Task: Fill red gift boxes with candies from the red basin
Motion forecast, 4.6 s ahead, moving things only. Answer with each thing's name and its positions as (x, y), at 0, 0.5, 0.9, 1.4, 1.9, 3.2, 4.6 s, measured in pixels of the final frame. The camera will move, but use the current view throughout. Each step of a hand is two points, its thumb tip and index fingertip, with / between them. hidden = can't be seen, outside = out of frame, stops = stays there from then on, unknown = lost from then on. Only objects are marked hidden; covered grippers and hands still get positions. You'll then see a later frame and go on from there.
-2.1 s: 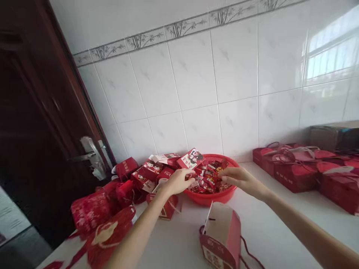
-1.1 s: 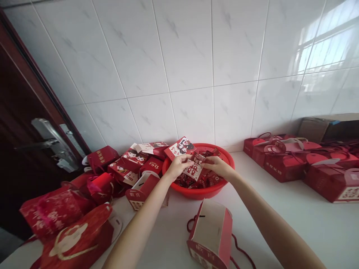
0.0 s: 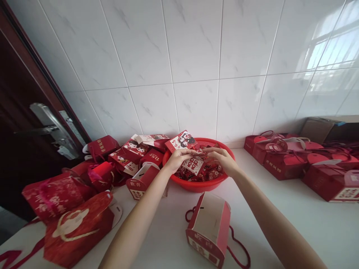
bunch of white and red candy packets: (194, 164) (196, 164) (197, 164) (204, 155) (206, 152) stops
left hand: (196, 156)/(196, 153) (196, 159)/(197, 155) (198, 158)/(199, 154) (193, 161)/(191, 168) (188, 172)/(193, 167) (180, 157)/(189, 152) (190, 182)/(191, 180)
right hand: (208, 154)/(202, 151) (200, 163)/(203, 159) (200, 167)/(203, 161) (206, 156)/(206, 152) (207, 157)/(210, 150) stops

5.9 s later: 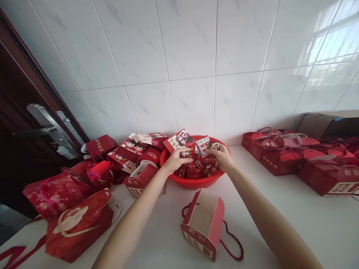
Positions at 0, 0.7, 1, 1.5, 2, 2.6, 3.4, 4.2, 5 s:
left hand: (194, 161)/(195, 150) (185, 145)/(189, 154) (184, 157)/(187, 157) (187, 170)/(189, 168) (192, 151)/(190, 154) (194, 151)/(191, 154) (196, 148)/(195, 147) (188, 155)/(189, 154) (194, 153)/(190, 144)

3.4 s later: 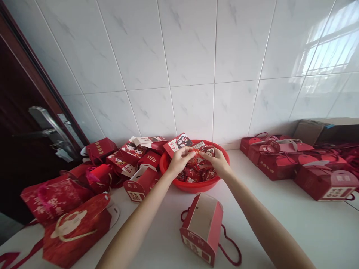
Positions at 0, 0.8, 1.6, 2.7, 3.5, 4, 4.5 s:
bunch of white and red candy packets: (204, 150) (207, 151) (202, 152) (206, 167) (195, 187) (207, 205) hidden
left hand: (196, 153)/(194, 151) (187, 159)/(189, 158) (194, 157)/(190, 149) (204, 204)/(208, 189) (193, 199)/(198, 197) (199, 217)/(200, 188) (200, 221)/(199, 195)
right hand: (199, 152)/(202, 150) (203, 151)/(206, 150) (198, 152)/(201, 150) (204, 167)/(202, 161) (194, 198)/(196, 188) (210, 202)/(202, 194) outside

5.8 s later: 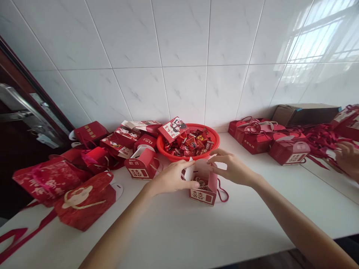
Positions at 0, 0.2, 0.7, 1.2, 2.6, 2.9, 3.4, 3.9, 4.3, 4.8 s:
red gift box with dark red cord handles: (203, 185) (205, 183) (205, 179) (206, 179) (210, 187) (209, 189) (205, 188) (245, 173) (283, 154) (289, 152)
left hand: (200, 186)/(197, 160) (202, 182)/(203, 165) (203, 177)/(207, 167) (203, 175)/(205, 165) (198, 166)/(200, 161) (198, 165)/(203, 158) (206, 174)/(210, 162) (218, 194)/(222, 189) (219, 209)/(224, 210) (220, 210)/(223, 211)
right hand: (210, 166)/(206, 166) (209, 168)/(204, 161) (214, 165)/(211, 159) (216, 160)/(214, 165) (211, 173)/(211, 170) (209, 165)/(206, 162) (203, 170)/(201, 158) (252, 148)/(250, 145) (294, 138)/(290, 137) (293, 133)/(291, 133)

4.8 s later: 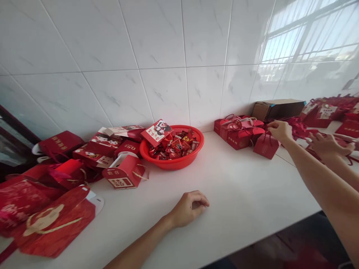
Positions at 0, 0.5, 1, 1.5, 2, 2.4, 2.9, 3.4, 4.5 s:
red gift box with tan cord handles: (124, 171) (124, 171) (124, 174) (128, 177) (163, 200) (175, 192) (185, 187) stops
bunch of small red wrapped candies: hidden hidden hidden hidden hidden hidden (179, 140) (171, 137) (182, 135)
left hand: (207, 210)/(210, 210) (200, 217)/(208, 215) (116, 163)/(118, 160) (128, 173)/(129, 166) (161, 188)/(163, 179) (155, 183)/(167, 166) (171, 170)/(175, 166) (168, 141)/(166, 136) (176, 135)/(175, 136)

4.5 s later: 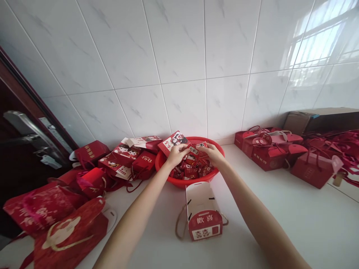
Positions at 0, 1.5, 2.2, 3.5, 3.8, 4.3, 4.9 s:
bunch of small red wrapped candies: (199, 149) (205, 148) stops
left hand: (193, 149)/(191, 149) (187, 156)/(187, 159) (202, 172)/(202, 172) (194, 178)/(197, 180) (180, 172)/(185, 171) (191, 182)/(196, 177) (192, 180)/(197, 175)
right hand: (194, 147)/(196, 148) (200, 142)/(202, 144) (205, 140)/(208, 143) stops

